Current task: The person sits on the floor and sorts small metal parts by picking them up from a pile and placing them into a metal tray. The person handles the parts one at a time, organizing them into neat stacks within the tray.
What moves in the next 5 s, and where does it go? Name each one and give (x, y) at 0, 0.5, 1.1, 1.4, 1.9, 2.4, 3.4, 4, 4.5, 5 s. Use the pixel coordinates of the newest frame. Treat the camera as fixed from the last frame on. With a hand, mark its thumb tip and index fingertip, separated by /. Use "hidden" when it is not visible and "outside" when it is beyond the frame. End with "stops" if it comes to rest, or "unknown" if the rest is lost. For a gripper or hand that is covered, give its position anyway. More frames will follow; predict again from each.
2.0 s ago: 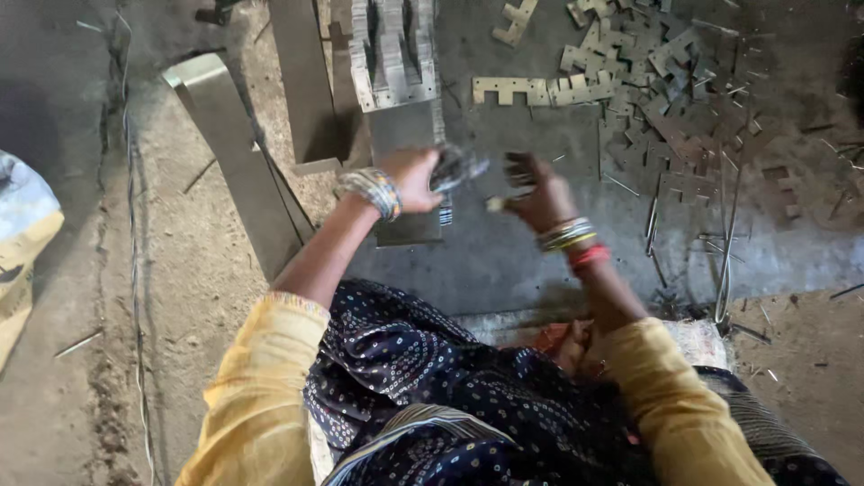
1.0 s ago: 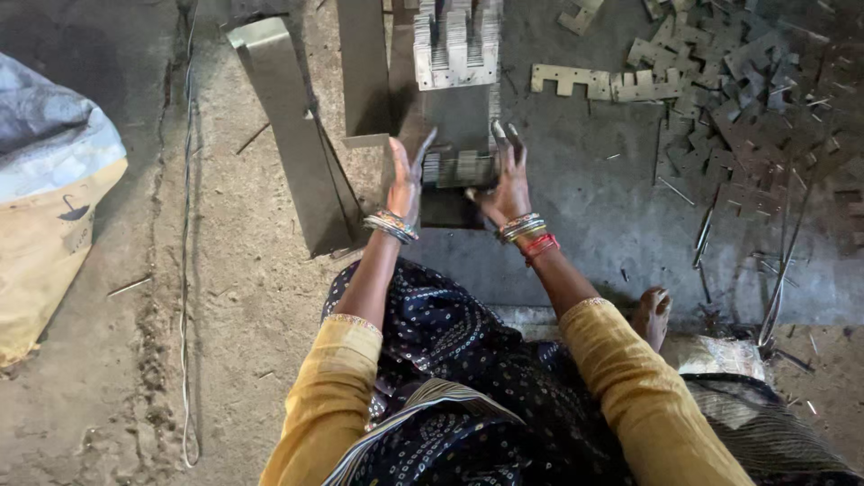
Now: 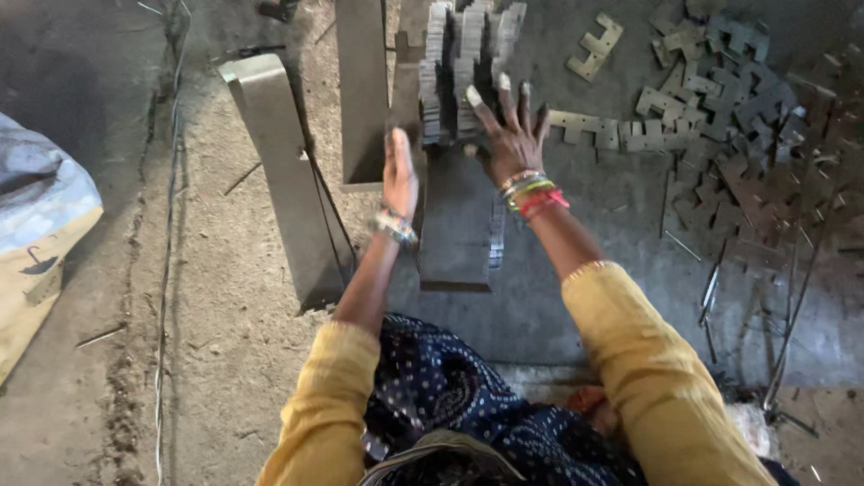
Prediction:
bundle of E-shaped metal plates: (456, 140) (463, 140) (469, 155) stops
long bent metal wire: (791, 324) (791, 324) (791, 324) (791, 324) (791, 324) (752, 319) (730, 220) (728, 271) (742, 332) (758, 281)
left hand: (402, 144)/(398, 123) (410, 68)/(415, 58) (411, 27)/(420, 19) (401, 63)/(411, 54) (426, 102)/(428, 83) (509, 290)/(485, 258) (615, 348)/(616, 297) (459, 206)/(429, 183) (480, 211)/(454, 189) (478, 213)/(451, 192)
right hand: (474, 150)/(476, 88) (477, 145)/(517, 88) (502, 64)/(516, 36) (557, 101)/(580, 64) (719, 335)/(728, 285) (781, 403)/(776, 348) (746, 318)/(761, 294) (767, 306)/(778, 301) (739, 373)/(754, 366) (783, 302)/(802, 295)

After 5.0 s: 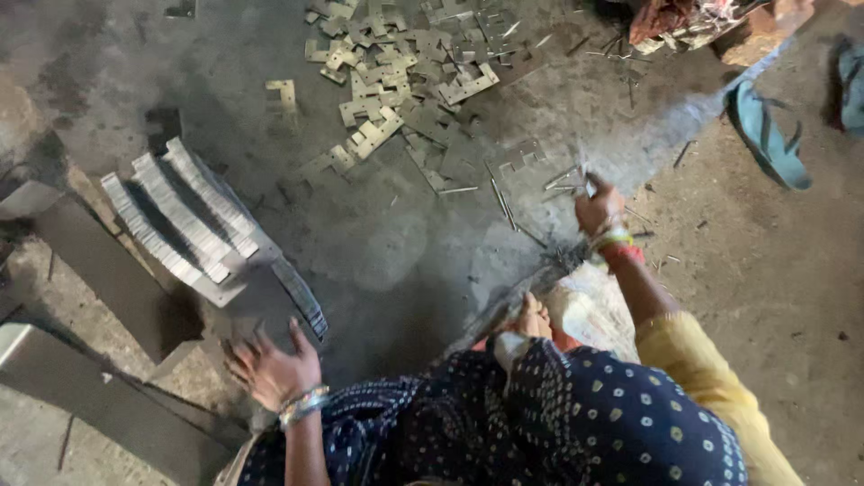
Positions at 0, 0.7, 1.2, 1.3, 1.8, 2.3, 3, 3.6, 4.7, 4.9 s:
long bent metal wire: (582, 151) (557, 81) (538, 73) (534, 72) (515, 64) (443, 44) (418, 29) (350, 37) (262, 131) (258, 141)
left hand: (293, 320)/(257, 320) (301, 331)/(259, 325) (319, 339)/(276, 315) (319, 339)/(277, 315) (315, 332)/(276, 312) (321, 331)/(279, 311) (327, 328)/(285, 307) (321, 324)/(284, 313) (310, 327)/(276, 318) (308, 331)/(275, 321)
right hand: (578, 190)/(587, 173) (558, 129)/(570, 107) (490, 3)/outside outside (527, 117)/(533, 99) (479, 110)/(488, 85) (473, 48)/(465, 48) (421, 87)/(426, 66) (387, 157)/(389, 125) (336, 148)/(323, 124)

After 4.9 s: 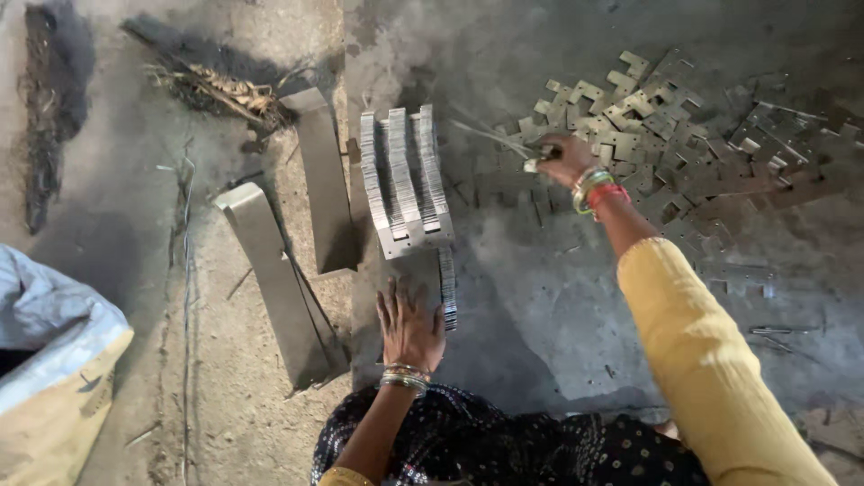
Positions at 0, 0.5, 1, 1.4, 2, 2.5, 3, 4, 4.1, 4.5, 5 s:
long bent metal wire: (489, 135) (616, 194) (586, 186) (675, 249) (682, 185) (715, 226) (749, 270) (717, 193) (703, 216) hidden hidden
left hand: (440, 308)/(418, 283) (440, 305)/(418, 281) (439, 306)/(418, 282) (447, 304)/(426, 282) (446, 299)/(423, 279) (449, 298)/(428, 277) (451, 298)/(430, 278) (457, 299)/(435, 281) (457, 298)/(436, 280) (469, 297)/(460, 286) (546, 364)/(542, 345)
right hand: (537, 170)/(538, 145) (709, 268)/(712, 246) (655, 248)/(666, 234) (748, 334)/(760, 329) (669, 232)/(684, 219) (757, 276)/(772, 259) (711, 303)/(728, 287) (699, 243)/(718, 216) (684, 268)/(698, 239) (794, 333)/(816, 313) (762, 333)/(776, 311)

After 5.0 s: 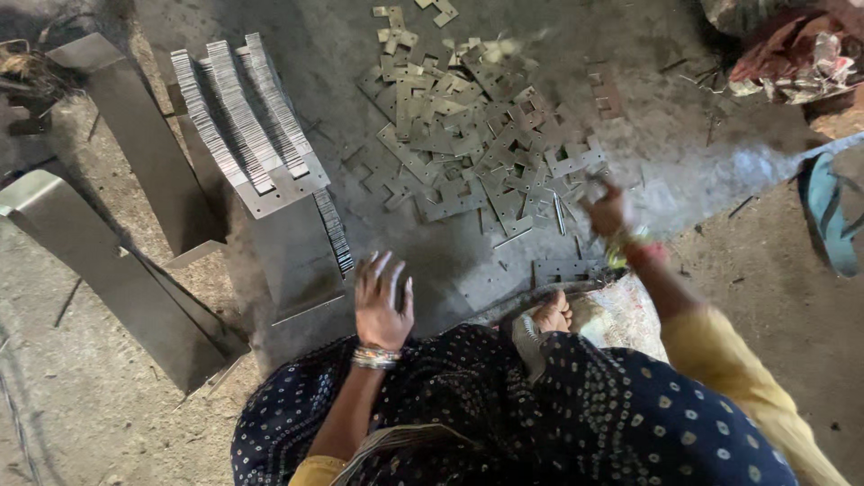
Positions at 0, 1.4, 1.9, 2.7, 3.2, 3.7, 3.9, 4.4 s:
handful of E-shaped metal plates: (564, 271) (579, 271) (650, 209) (422, 268) (400, 258) (410, 239) (387, 252) (379, 268)
E-shaped metal plate: (452, 201) (452, 201) (452, 201) (452, 201) (452, 201) (452, 201) (452, 201) (410, 219)
left hand: (408, 279)/(399, 262) (413, 283)/(401, 264) (411, 277)/(404, 266) (384, 267)/(401, 263) (374, 262)/(386, 249) (396, 233)/(414, 227) (377, 242)/(401, 234) (362, 250)/(385, 246)
right hand: (578, 194)/(585, 173) (572, 276)/(564, 252) (569, 210)/(565, 206) (568, 181)/(564, 160) (534, 181)/(527, 157) (486, 187)/(472, 155) (489, 171)/(461, 151) (428, 214)/(410, 197)

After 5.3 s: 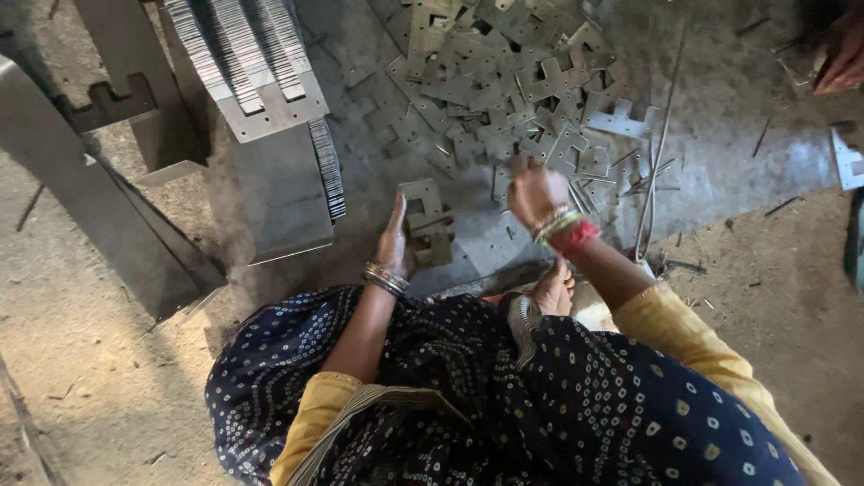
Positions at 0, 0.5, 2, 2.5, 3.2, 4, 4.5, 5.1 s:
handful of E-shaped metal plates: (428, 223) (421, 225) (422, 241) (421, 237) (431, 233) (430, 237) (437, 236) (440, 231)
left hand: (398, 195)/(433, 196) (383, 203)/(429, 208) (392, 212)/(427, 216) (379, 207)/(431, 213) (411, 215)/(431, 219) (401, 213)/(435, 219) (416, 231)/(432, 230) (423, 216)/(439, 211)
right hand: (513, 186)/(513, 169) (479, 117)/(510, 68) (489, 103)/(512, 85) (488, 117)/(486, 93) (493, 123)/(493, 103) (501, 168)/(491, 162) (484, 81)/(512, 54) (468, 69)/(432, 62)

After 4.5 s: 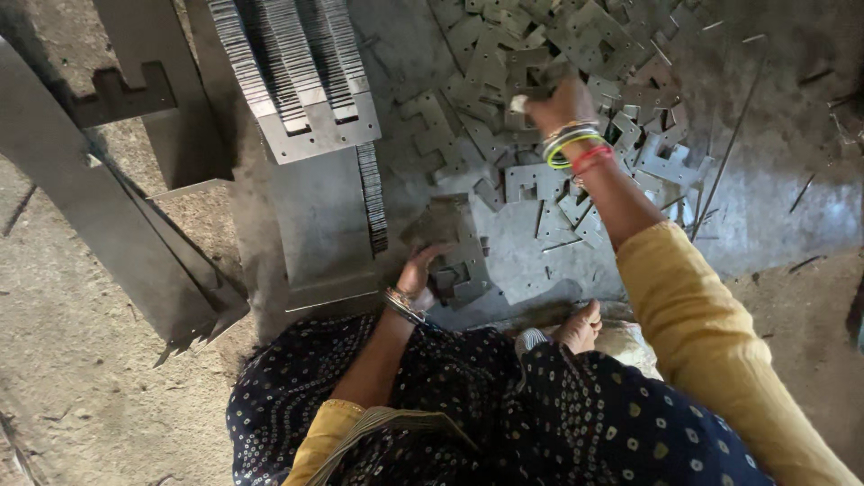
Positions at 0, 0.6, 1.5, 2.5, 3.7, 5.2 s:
handful of E-shaped metal plates: (455, 248) (459, 244) (443, 226) stops
left hand: (435, 242)/(450, 242) (445, 228)/(458, 223) (415, 224)/(454, 214) (443, 223)/(450, 214) (437, 219)/(455, 216) (422, 211)/(442, 207)
right hand: (518, 99)/(548, 74) (507, 86)/(472, 76) (520, 156)/(507, 119) (503, 90)/(526, 50) (479, 133)/(506, 103) (468, 138)/(461, 115)

